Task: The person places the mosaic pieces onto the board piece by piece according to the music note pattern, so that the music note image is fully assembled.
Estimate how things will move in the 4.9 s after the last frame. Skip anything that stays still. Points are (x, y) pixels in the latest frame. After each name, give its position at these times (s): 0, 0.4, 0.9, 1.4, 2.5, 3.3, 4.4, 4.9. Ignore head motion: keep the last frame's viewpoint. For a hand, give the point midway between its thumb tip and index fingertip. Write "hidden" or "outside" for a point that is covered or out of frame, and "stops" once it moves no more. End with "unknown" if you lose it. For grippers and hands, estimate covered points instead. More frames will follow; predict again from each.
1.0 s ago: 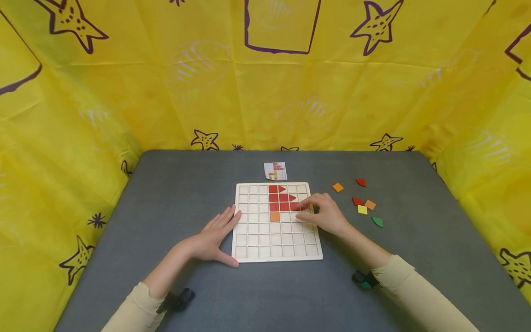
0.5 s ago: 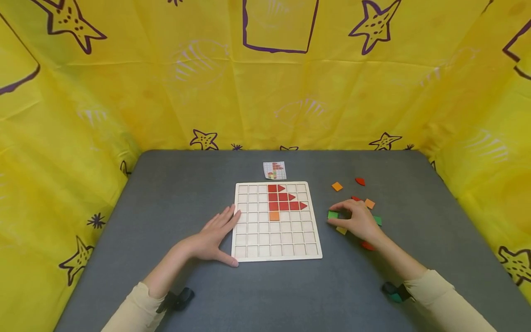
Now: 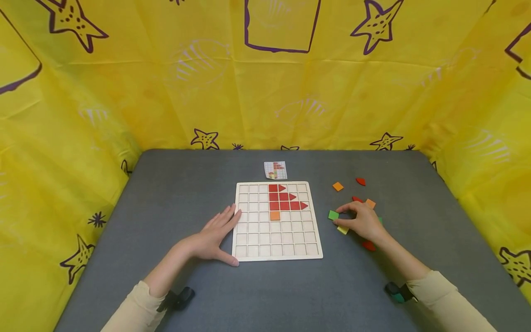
green square tile: (334, 216) (319, 215) (286, 224) (276, 226) stops
orange square tile: (338, 186) (338, 186) (338, 186) (338, 186) (337, 186) (337, 186) (281, 232) (277, 238)
right hand: (334, 218) (319, 219) (285, 227) (275, 228) (337, 189) (339, 190) (281, 236) (278, 240)

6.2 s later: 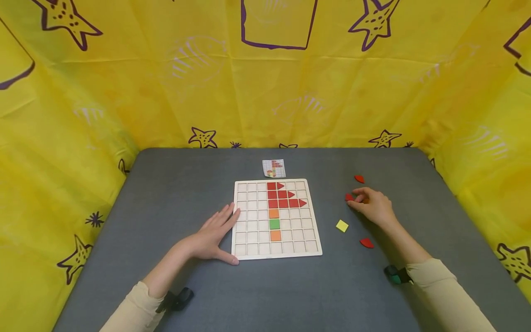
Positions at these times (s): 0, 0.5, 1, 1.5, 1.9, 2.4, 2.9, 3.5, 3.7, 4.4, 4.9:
red quarter-circle tile: (349, 197) (343, 200) (342, 199) (327, 200) (299, 215) (278, 244) stops
right hand: (350, 199) (345, 200) (339, 201) (323, 203) (296, 219) (274, 249) (270, 252) (271, 249) (269, 250) (274, 244) (332, 228)

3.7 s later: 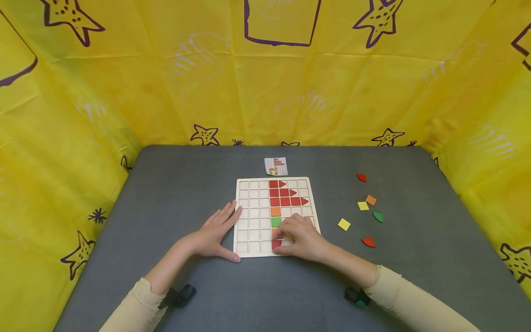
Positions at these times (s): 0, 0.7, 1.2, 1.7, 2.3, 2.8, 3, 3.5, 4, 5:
yellow square tile: (344, 224) (344, 224) (344, 224) (341, 223) (306, 218) (273, 229) (269, 232) stops
right hand: (270, 248) (276, 243) (334, 227) (343, 228) (307, 223) (272, 233) (268, 235) (265, 236) (268, 234) (361, 205)

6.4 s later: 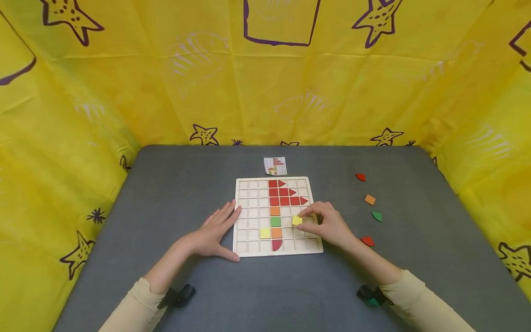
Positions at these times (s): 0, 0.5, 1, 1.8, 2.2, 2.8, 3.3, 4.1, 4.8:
yellow square tile: (297, 220) (269, 241) (266, 244) stops
pale orange square tile: (370, 199) (370, 199) (370, 199) (370, 199) (370, 200) (369, 200) (345, 198) (268, 229) (254, 234)
right hand: (295, 224) (267, 246) (262, 249) (311, 220) (355, 203) (372, 203) (347, 201) (267, 232) (253, 236)

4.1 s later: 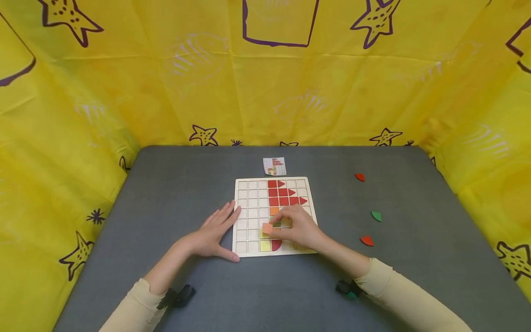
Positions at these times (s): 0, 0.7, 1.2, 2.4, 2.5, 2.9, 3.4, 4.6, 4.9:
pale orange square tile: (267, 229) (253, 234) stops
green quarter-circle tile: (376, 216) (376, 216) (376, 216) (376, 216) (375, 215) (347, 214) (304, 215) (254, 245) (253, 245)
right hand: (266, 232) (252, 236) (285, 228) (379, 219) (378, 219) (350, 217) (305, 219) (253, 249) (253, 248)

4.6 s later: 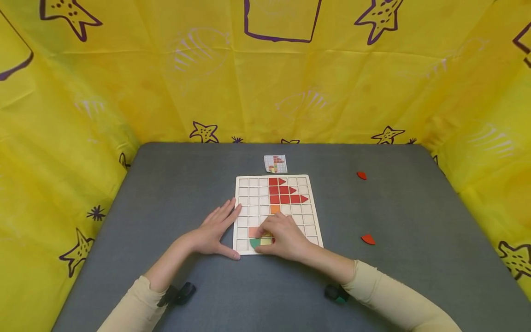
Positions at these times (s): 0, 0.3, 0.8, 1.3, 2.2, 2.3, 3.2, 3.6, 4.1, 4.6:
red quarter-circle tile: (368, 240) (368, 240) (368, 240) (360, 234) (346, 224) (340, 221) (331, 216) (325, 214) (301, 215) (273, 220)
right hand: (253, 247) (254, 246) (291, 226) (354, 232) (345, 227) (339, 222) (328, 220) (322, 217) (298, 219) (271, 224)

